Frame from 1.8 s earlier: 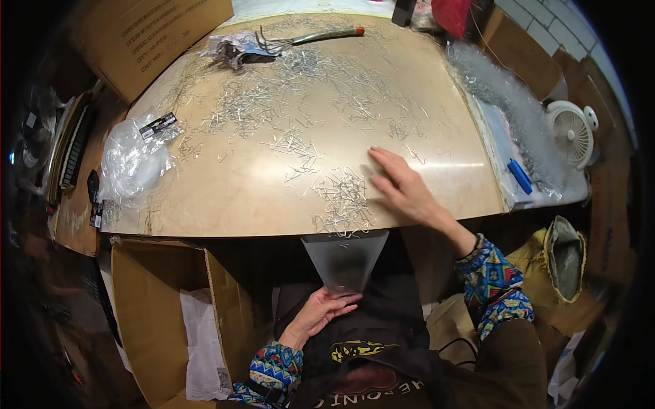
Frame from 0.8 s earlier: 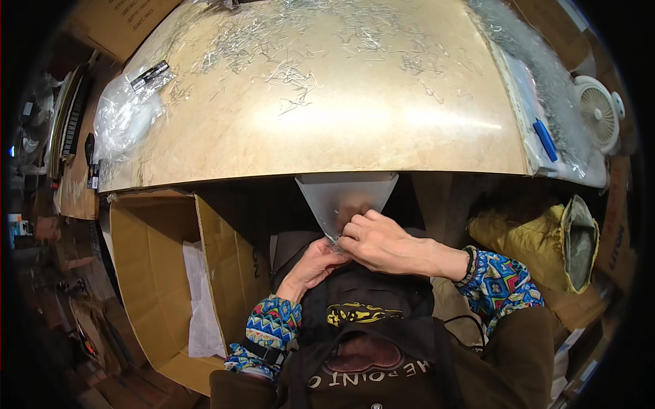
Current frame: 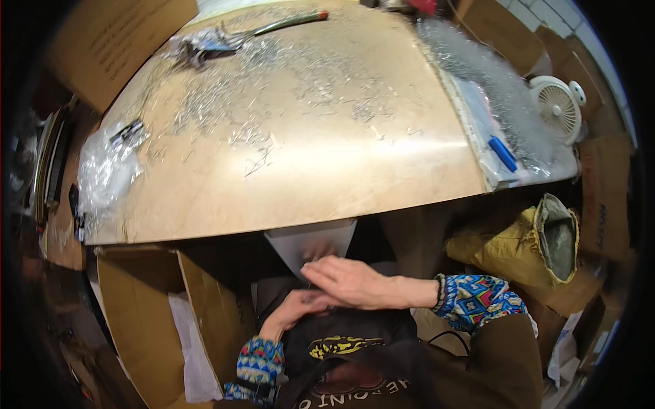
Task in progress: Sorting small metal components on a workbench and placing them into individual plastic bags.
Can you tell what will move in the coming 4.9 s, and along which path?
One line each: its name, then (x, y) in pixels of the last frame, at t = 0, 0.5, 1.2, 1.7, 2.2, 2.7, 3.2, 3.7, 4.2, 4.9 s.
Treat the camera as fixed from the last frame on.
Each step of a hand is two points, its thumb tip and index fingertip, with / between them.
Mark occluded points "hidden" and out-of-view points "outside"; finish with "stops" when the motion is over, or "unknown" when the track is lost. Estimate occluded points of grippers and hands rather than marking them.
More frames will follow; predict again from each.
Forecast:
small clear plastic bag: (319, 290) (392, 170) (455, 138) stops
small clear plastic bag: hidden hidden (115, 190) (180, 228) (315, 280) (333, 314) (319, 291) (318, 284) (324, 290) (326, 297)
bunch of small metal hooks: hidden hidden hidden hidden hidden hidden (371, 106) (315, 119) (288, 145) (288, 222)
left hand: (325, 306)/(330, 296) (290, 241)/(289, 219) (143, 185)/(128, 180) (268, 272)/(269, 264) (291, 259)/(296, 254) (316, 304)/(311, 308) (303, 284)/(297, 276) (297, 278)/(298, 268) (304, 286)/(316, 268) (322, 296)/(327, 290)
right hand: (319, 300)/(309, 270) (402, 146)/(401, 146) (386, 135)/(381, 119) (279, 288)/(240, 238) (312, 243)/(305, 235) (344, 304)/(346, 301) (351, 260)/(345, 254) (315, 128)/(311, 108) (281, 153)/(279, 131) (288, 213)/(293, 181)

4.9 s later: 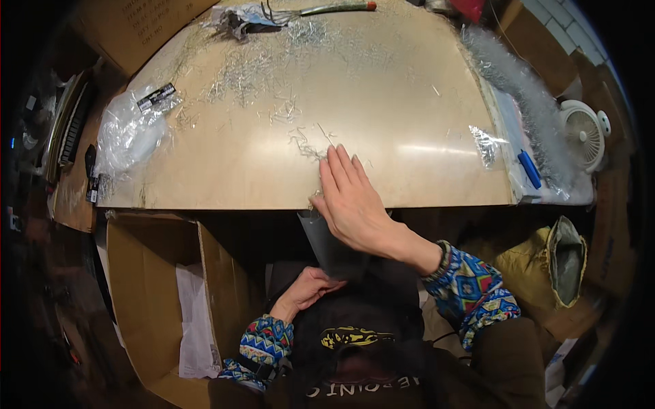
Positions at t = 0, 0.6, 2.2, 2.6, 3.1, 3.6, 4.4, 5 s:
small clear plastic bag: (341, 283) (336, 278) (419, 162) (479, 133) (491, 139) stops
small clear plastic bag: hidden hidden hidden hidden (167, 145) (307, 232) (339, 277) (326, 267)
bunch of small metal hooks: (319, 202) (334, 262) hidden hidden hidden hidden hidden hidden
left hand: (336, 283)/(342, 277) (342, 280)/(345, 266) (341, 253)/(346, 230) (326, 225)/(337, 207) (197, 152)/(181, 141) (297, 232)/(298, 226) (319, 271)/(316, 267) (314, 257)/(310, 250)
right hand: (319, 193)/(327, 162) (354, 271)/(345, 259) (424, 143)/(430, 148) (487, 112)/(484, 119) (429, 124)/(426, 108) (310, 240)/(303, 223) (363, 274)/(363, 268) (343, 52)/(357, 35)

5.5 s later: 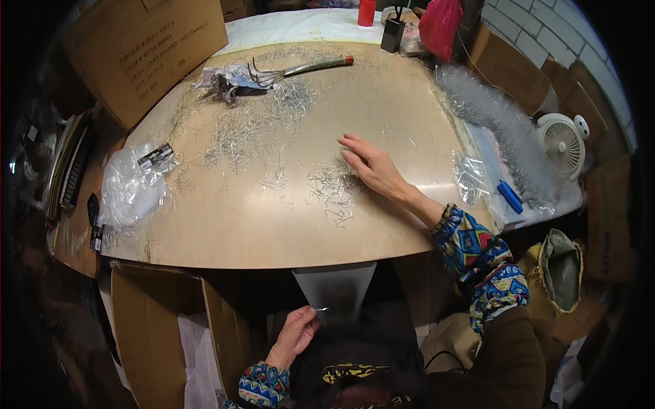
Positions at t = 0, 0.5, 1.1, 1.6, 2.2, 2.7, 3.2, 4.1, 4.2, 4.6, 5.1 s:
small clear plastic bag: (332, 317) (337, 328) (337, 326) (334, 325) (333, 331) (327, 326) (321, 299) (448, 176) (461, 178) stops
bunch of small metal hooks: (333, 189) (310, 258) (334, 312) (330, 314) hidden hidden hidden hidden hidden hidden hidden
left hand: (312, 308)/(319, 305) (333, 327)/(338, 322) (337, 325)/(342, 317) (334, 325)/(339, 322) (341, 339)/(348, 329) (326, 332)/(332, 318) (329, 309)/(331, 288) (303, 277)/(310, 266) (296, 251)/(303, 239) (196, 215)/(182, 206) (198, 217)/(179, 201)
right hand: (345, 156)/(341, 140) (308, 261)/(310, 231) (326, 292)/(315, 282) (331, 310)/(335, 304) (343, 339)/(334, 328) (340, 332)/(336, 321) (328, 324)/(311, 282) (461, 170)/(463, 176) (482, 166)/(484, 156) (390, 203)/(384, 191) (316, 262)/(305, 254)

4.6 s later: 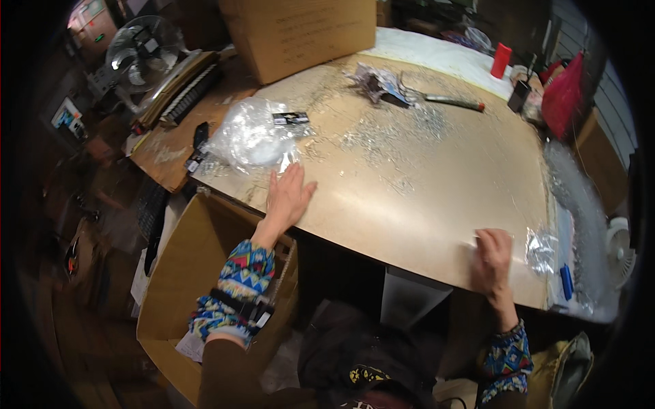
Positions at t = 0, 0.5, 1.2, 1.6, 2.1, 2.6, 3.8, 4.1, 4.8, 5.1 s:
small clear plastic bag: (288, 162) (285, 167) (394, 285) (394, 303) (396, 324) (384, 337) stops
bunch of small metal hooks: hidden hidden hidden hidden hidden hidden (420, 227) (422, 225) (388, 318) (387, 320)
left hand: (308, 183)/(297, 170) (311, 186)/(298, 165) (379, 265)/(382, 266) (378, 286)/(378, 285) (382, 305)/(385, 299) (366, 323)/(368, 320) (371, 314)/(376, 311) (373, 313)/(385, 311) (379, 335)/(388, 331) (380, 334)/(389, 327)
right hand: (480, 244)/(480, 231) (404, 267)/(401, 256) (396, 285)/(389, 285) (403, 287)/(398, 287) (403, 303)/(399, 305) (407, 336)/(405, 330) (433, 218)/(432, 200) (440, 209)/(440, 187) (410, 277)/(415, 253) (434, 251)/(438, 236)

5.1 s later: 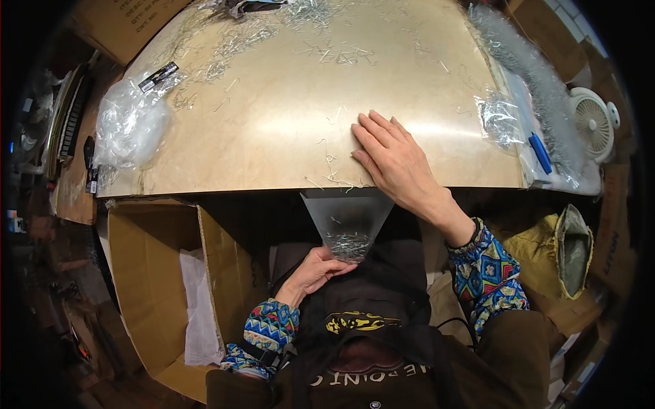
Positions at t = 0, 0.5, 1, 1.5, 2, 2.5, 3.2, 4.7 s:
small clear plastic bag: (348, 264) (345, 261) (348, 256) (345, 259) (341, 252) (468, 122) (475, 96) (475, 96)
small clear plastic bag: hidden hidden hidden hidden hidden hidden (154, 139) (349, 268)
left hand: (346, 263)/(353, 250) (346, 263)/(351, 253) (348, 260)/(354, 251) (352, 271)/(360, 257) (346, 255)/(354, 238) (361, 200)/(378, 161) (188, 139)/(172, 131) (327, 256)/(324, 248)
right hand: (361, 151)/(360, 131) (351, 250)/(351, 240) (365, 238)/(352, 217) (370, 271)/(354, 264) (339, 237)/(346, 225) (483, 108)/(485, 117) (429, 98)/(426, 85) (383, 259)/(380, 254)

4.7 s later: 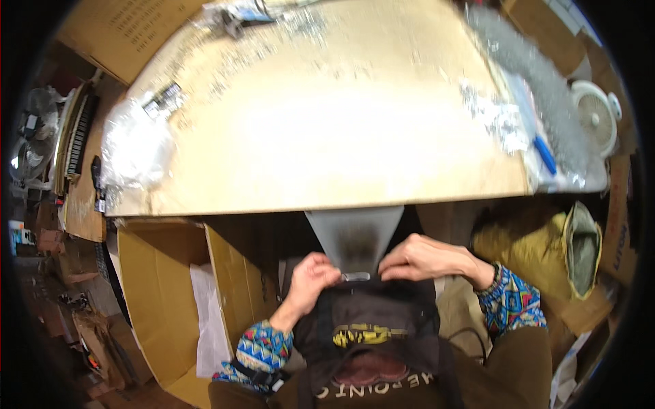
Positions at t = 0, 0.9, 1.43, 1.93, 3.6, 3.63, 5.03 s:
small clear plastic bag: (356, 281) (347, 272) (343, 279) (355, 280) (354, 279) (353, 277) (353, 250)
bunch of small metal hooks: hidden (323, 94) (361, 109) (346, 154) (352, 272) (348, 270) hidden
left hand: (334, 270)/(331, 262) (333, 260)/(327, 252) (320, 265)/(330, 258) (330, 263)/(346, 254) (360, 284)/(365, 269) (360, 283)/(366, 268) (357, 268)/(362, 248)
right hand: (388, 273)/(385, 267) (326, 115)/(318, 96) (377, 93)/(374, 78) (363, 108)/(354, 94) (365, 268)/(358, 258) (365, 262)/(359, 252) (359, 238)/(366, 228)

